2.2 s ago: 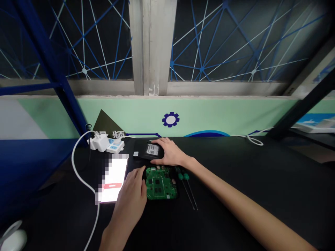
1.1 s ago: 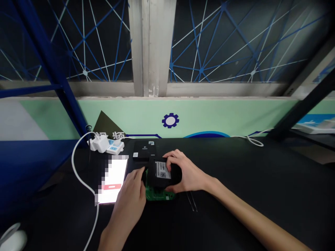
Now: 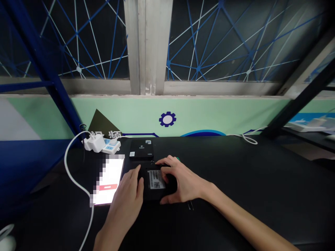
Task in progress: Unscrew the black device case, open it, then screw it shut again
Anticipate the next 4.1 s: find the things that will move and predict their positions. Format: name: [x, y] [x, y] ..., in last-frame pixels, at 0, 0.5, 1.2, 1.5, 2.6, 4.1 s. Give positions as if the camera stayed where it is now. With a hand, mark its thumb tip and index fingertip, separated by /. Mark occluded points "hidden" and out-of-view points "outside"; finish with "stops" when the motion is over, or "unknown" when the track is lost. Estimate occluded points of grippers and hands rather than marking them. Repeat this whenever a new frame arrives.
left hand: [141, 176]/[141, 166] [144, 178]/[142, 166] [146, 179]/[142, 166] [145, 180]/[143, 167] [145, 179]/[142, 167] [150, 183]/[142, 167]
right hand: [163, 207]/[170, 185] [163, 206]/[171, 185] [164, 204]/[172, 185] [163, 205]/[172, 186] [165, 202]/[174, 186] [177, 183]/[169, 156]

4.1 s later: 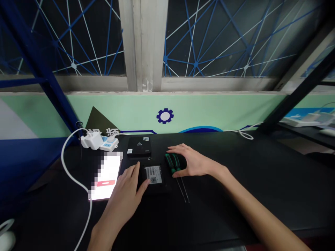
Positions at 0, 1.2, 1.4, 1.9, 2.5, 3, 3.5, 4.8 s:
green and black screwdriver: [179, 172] [179, 171] [181, 164] [174, 146] [168, 149] [166, 151] [169, 148] [170, 148]
right hand: [174, 178]/[167, 153] [178, 175]/[172, 154] [179, 165]/[175, 147] [175, 143]/[185, 137] [169, 148]/[178, 143] [168, 149]/[177, 144] [171, 145]/[180, 142] [171, 144]/[177, 142]

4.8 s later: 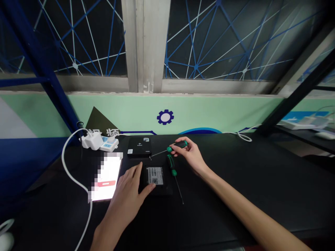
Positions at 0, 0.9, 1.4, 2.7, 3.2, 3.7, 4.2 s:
green and black screwdriver: [171, 149] [170, 153] [168, 155] [166, 154] [166, 154] [172, 153] [174, 153]
left hand: [151, 181]/[142, 163] [151, 181]/[149, 169] [150, 180]/[150, 169] [151, 182]/[143, 163] stops
right hand: [172, 145]/[177, 143] [170, 146]/[174, 146] [170, 146]/[173, 147] [170, 145]/[172, 148] [169, 146]/[174, 149] [173, 143]/[178, 147] [176, 142]/[180, 144]

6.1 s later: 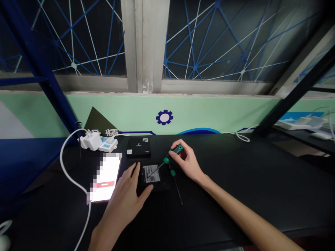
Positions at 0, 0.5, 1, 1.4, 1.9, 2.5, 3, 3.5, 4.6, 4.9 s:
green and black screwdriver: [166, 160] [167, 157] [174, 160] [174, 162] [170, 156] [168, 152] [171, 152] [168, 149] [163, 151] [164, 150]
left hand: [149, 183]/[139, 163] [149, 181]/[139, 163] [150, 182]/[140, 163] [149, 181]/[140, 163] [141, 175]/[138, 163] [139, 174]/[142, 165] [145, 179]/[141, 165] [142, 175]/[139, 165] [143, 176]/[141, 163] [148, 181]/[142, 164]
right hand: [169, 151]/[173, 151] [169, 147]/[174, 149] [173, 148]/[177, 151] [174, 150]/[177, 152] [172, 145]/[178, 149] [172, 145]/[176, 146] [175, 146]/[178, 145] [169, 145]/[168, 141] [157, 157]/[163, 161] [159, 156]/[160, 159]

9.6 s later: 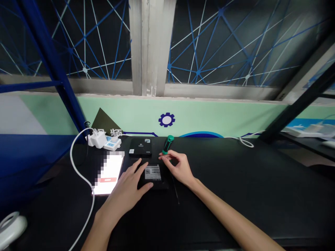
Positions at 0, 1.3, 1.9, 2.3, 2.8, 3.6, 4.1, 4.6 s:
green and black screwdriver: [165, 151] [169, 148] [169, 147] [171, 146] [172, 147] [167, 149] [167, 149] [165, 151]
left hand: [150, 182]/[147, 163] [148, 180]/[147, 169] [142, 171]/[145, 166] [142, 171]/[145, 168] [145, 176]/[147, 170] [148, 178]/[144, 163] [148, 177]/[143, 163] [144, 174]/[142, 162]
right hand: [161, 157]/[160, 159] [164, 154]/[164, 154] [165, 154]/[165, 155] [165, 151]/[166, 155] [165, 151]/[166, 153] [163, 153]/[165, 158] [162, 155]/[163, 159] [161, 156]/[162, 162]

